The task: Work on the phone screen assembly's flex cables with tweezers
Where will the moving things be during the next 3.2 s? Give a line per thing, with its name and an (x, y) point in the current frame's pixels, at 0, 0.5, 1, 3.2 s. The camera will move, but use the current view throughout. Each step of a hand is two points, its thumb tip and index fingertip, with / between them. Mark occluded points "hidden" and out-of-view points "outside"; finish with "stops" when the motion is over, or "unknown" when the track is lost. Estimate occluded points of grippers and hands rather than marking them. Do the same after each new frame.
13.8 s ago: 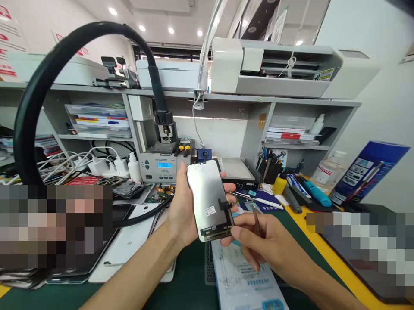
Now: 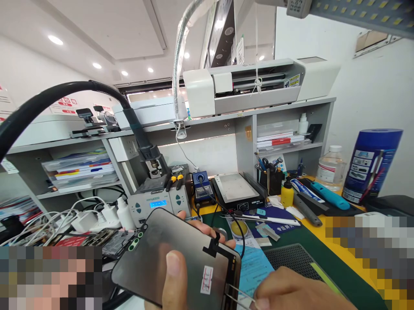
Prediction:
phone screen assembly with silver back and sticker: (180, 262) (181, 264) (220, 265) (242, 298)
metal tweezers: hidden hidden (321, 244) (272, 232)
left hand: (169, 241)/(169, 216) (175, 240)/(172, 210) (220, 233)/(224, 225) outside/(242, 297)

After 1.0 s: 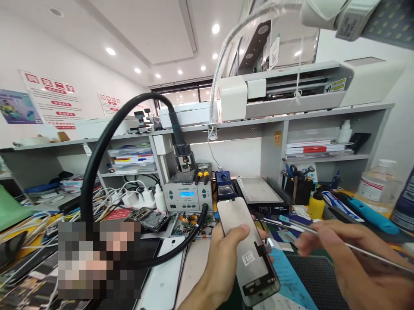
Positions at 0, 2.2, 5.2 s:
phone screen assembly with silver back and sticker: (246, 250) (270, 271) hidden
metal tweezers: (349, 247) (297, 234) hidden
left hand: (248, 224)/(250, 220) outside/(267, 275) unknown
right hand: (323, 232)/(318, 237) (289, 227)/(281, 222) unknown

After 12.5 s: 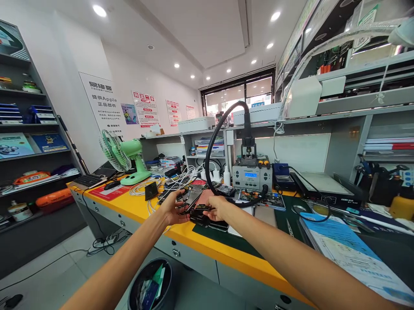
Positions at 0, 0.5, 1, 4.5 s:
small stack of phone screens: (190, 198) (189, 198) (188, 198) (185, 207)
left hand: (185, 195)/(187, 200) (185, 195)/(187, 200) (184, 196)/(187, 201) (198, 190)/(197, 189)
right hand: (204, 201)/(205, 204) (203, 199)/(204, 203) (202, 199)/(204, 201) (210, 189)/(209, 190)

